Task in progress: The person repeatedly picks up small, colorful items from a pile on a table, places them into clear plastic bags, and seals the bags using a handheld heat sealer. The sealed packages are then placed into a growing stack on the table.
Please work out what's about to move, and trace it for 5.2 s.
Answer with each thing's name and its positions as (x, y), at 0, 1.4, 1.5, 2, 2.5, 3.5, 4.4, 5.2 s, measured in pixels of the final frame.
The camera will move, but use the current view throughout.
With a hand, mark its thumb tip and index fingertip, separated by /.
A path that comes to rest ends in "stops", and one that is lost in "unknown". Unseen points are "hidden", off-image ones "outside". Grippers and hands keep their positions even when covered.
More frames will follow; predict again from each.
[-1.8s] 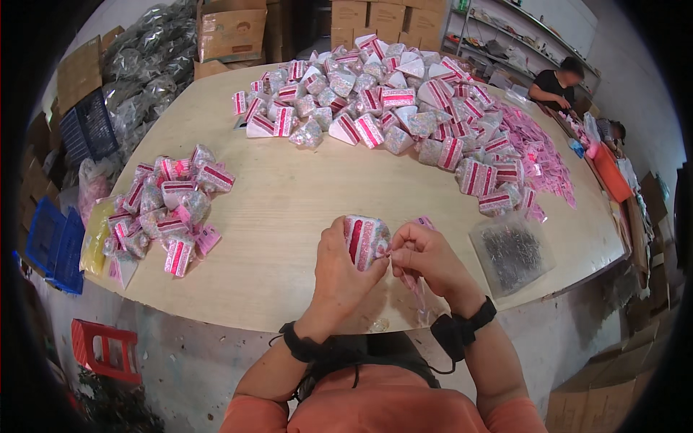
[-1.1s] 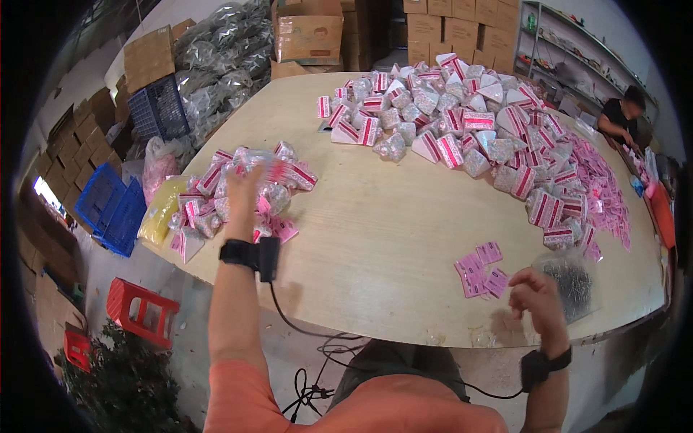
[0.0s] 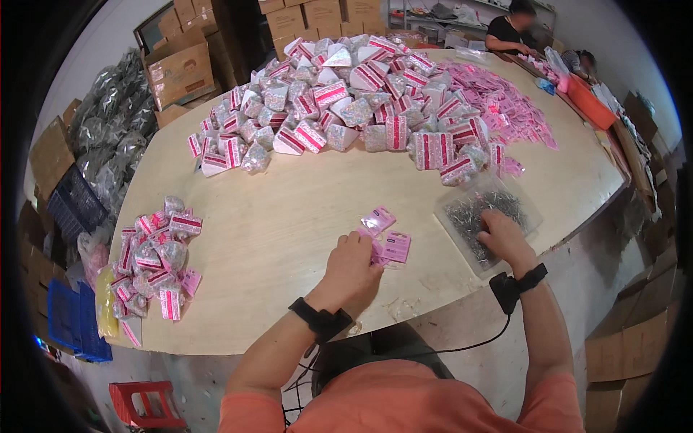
pink tag packet with string: (374, 255) (357, 239) (356, 238) (364, 240) (375, 258) (402, 290) (404, 309) (411, 319)
pink tag packet with candles: (396, 248) (371, 236) (373, 236) (385, 253) stops
left hand: (378, 267)/(368, 246) (349, 223)/(362, 227) (351, 225)/(360, 226) (355, 252)/(365, 221) (372, 277)/(368, 243) (393, 304)/(389, 270) (383, 277)/(379, 269) (379, 293)/(372, 291)
right hand: (484, 232)/(486, 228) (493, 217)/(490, 214) (492, 217)/(489, 214) (493, 215)/(488, 210) (449, 245)/(444, 243) (409, 264)/(407, 261) (394, 269)/(389, 277) (387, 290)/(383, 291)

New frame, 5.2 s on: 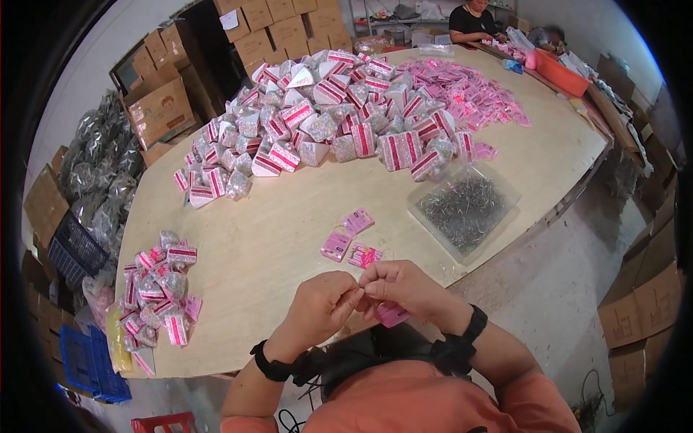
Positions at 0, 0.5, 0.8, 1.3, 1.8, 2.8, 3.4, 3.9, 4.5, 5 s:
wrapped cake-slice toy: (321, 127) (321, 127) (321, 127) (321, 127) (334, 117) (299, 251) (276, 273) (272, 275) (262, 277) (267, 278)
pink tag packet with string: (391, 313) (399, 311) (403, 310) (408, 308) (416, 316) hidden hidden hidden hidden hidden
left hand: (359, 292)/(352, 292) (355, 273)/(354, 290) (358, 265)/(358, 283) (303, 134)/(299, 139) (336, 128)/(314, 128) (272, 268)/(302, 241) (263, 298)/(279, 250) (264, 300)/(275, 250) (268, 301)/(275, 250) (277, 301)/(276, 250)
right hand: (365, 288)/(362, 290) (361, 291)/(363, 279) (366, 283)/(367, 277) (401, 265)/(393, 267) (403, 285)/(394, 290) (354, 281)/(346, 269) (322, 294)/(310, 284) (309, 302)/(310, 297) (312, 301)/(313, 298) (319, 296)/(322, 293)

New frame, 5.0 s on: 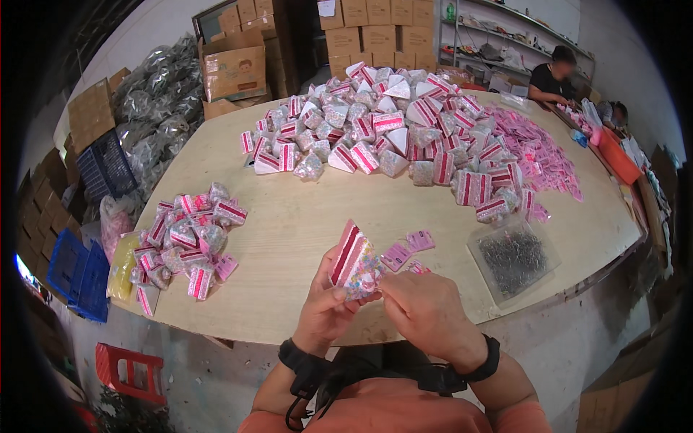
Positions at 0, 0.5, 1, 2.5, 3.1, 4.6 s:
wrapped cake-slice toy: (355, 265) (357, 261) (358, 257) (160, 223) (187, 236) (187, 236)
pink tag packet with string: (395, 257) (395, 257) (395, 257) (395, 257) (395, 257) (399, 291)
left hand: (346, 290)/(350, 241) (352, 287)/(351, 241) (355, 282)/(349, 241) (152, 228)/(178, 224) (363, 263)/(362, 253) (399, 279)/(405, 268)
right hand: (388, 296)/(393, 294) (389, 293)/(395, 292) (391, 287)/(396, 287) (456, 264)/(453, 265) (509, 269)/(511, 264) (471, 258)/(472, 259)

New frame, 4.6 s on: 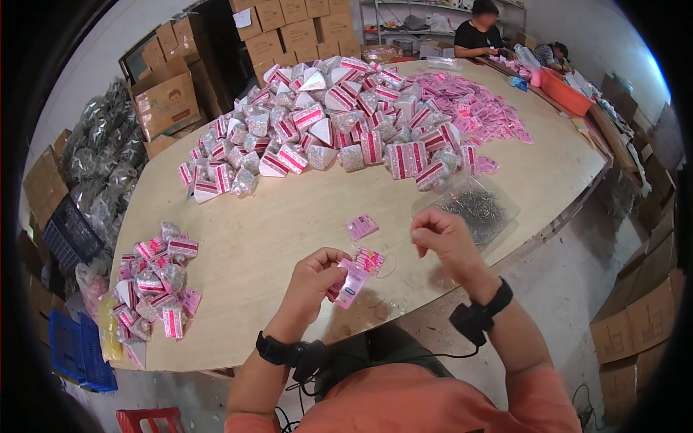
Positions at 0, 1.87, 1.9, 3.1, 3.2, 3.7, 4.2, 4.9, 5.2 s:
wrapped cake-slice toy: (244, 182) (244, 182) (244, 182) (244, 182) (244, 182) (244, 182) (249, 170) (271, 224) (282, 249)
pink tag packet with string: (350, 283) (390, 310) (389, 310) hidden hidden hidden (426, 310) (420, 313) hidden
left hand: (344, 272)/(348, 260) (356, 283)/(361, 254) (356, 287)/(362, 256) (351, 285)/(341, 295) (348, 280)/(342, 295) (308, 242)/(307, 254) (246, 192)/(251, 172) (257, 229)/(262, 219) (268, 263)/(266, 242)
right hand: (413, 232)/(415, 233) (357, 280)/(358, 288) (357, 281)/(357, 289) (354, 298)/(352, 287) (351, 296)/(351, 287) (363, 276)/(362, 274) (402, 290)/(397, 295) (388, 285)/(383, 287) (329, 276)/(321, 266)

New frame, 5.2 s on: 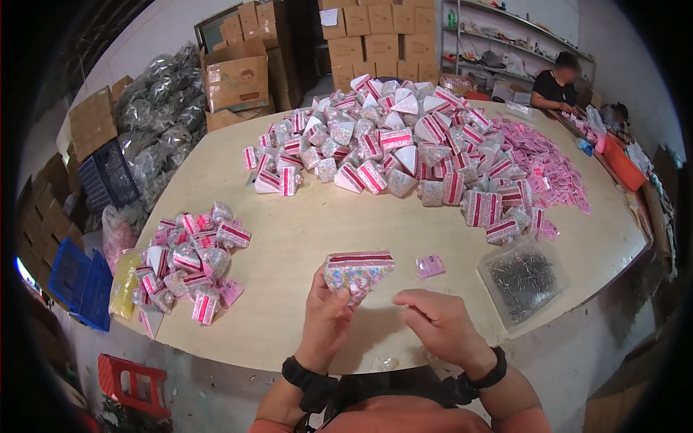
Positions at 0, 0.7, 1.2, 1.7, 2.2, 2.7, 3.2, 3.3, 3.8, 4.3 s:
wrapped cake-slice toy: (357, 273) (351, 305) (351, 306) (348, 307) (347, 306) (348, 305) (349, 300) (350, 303) (332, 302) (285, 294)
pink tag packet with string: hidden hidden hidden hidden hidden hidden hidden hidden (359, 348) (321, 307)
left hand: (343, 285)/(340, 260) (346, 316)/(338, 282) (351, 317)/(336, 283) (355, 318)/(332, 283) (361, 316)/(331, 285) (366, 311)/(335, 286) (372, 309)/(335, 281) (371, 310)/(338, 282) (361, 307)/(334, 284) (288, 300)/(277, 289)
right hand: (404, 314)/(398, 302) (378, 327)/(372, 314) (383, 325)/(374, 313) (381, 326)/(377, 316) (381, 322)/(376, 313) (383, 316)/(380, 308) (386, 308)/(385, 294) (385, 306)/(382, 284) (373, 304)/(362, 279) (424, 296)/(417, 288)

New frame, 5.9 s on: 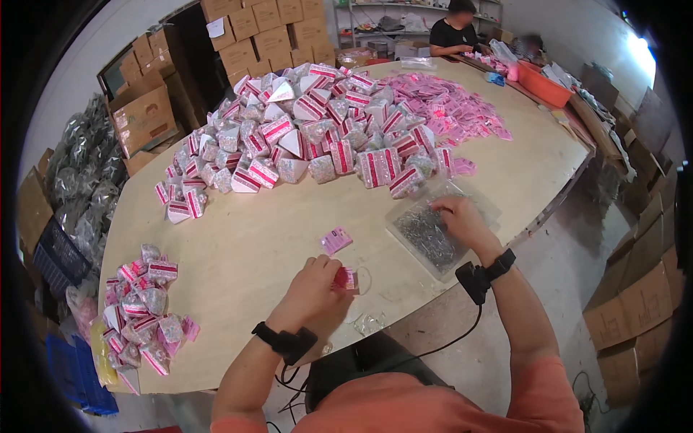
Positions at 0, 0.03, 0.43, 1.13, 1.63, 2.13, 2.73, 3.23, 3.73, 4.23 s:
pink tag packet with candles: (344, 279) (344, 279) (337, 289) (329, 296) (325, 319) (331, 322) (351, 305) (338, 326) (355, 351) (382, 351)
left hand: (341, 292)/(338, 270) (341, 291)/(337, 269) (345, 303)/(335, 280) (328, 302)/(332, 276) (300, 302)/(329, 291) (306, 305)/(338, 298) (333, 312)/(320, 294) (324, 300)/(319, 305) (333, 329)/(335, 303) (328, 304)/(320, 312)
right hand: (444, 212)/(435, 206) (443, 212)/(435, 207) (442, 214)/(439, 214) (421, 220)/(418, 213) (364, 267)/(368, 264) (361, 284)/(364, 282) (346, 288)/(349, 285) (335, 294)/(331, 297) (334, 315)/(336, 321) (328, 316)/(328, 309)

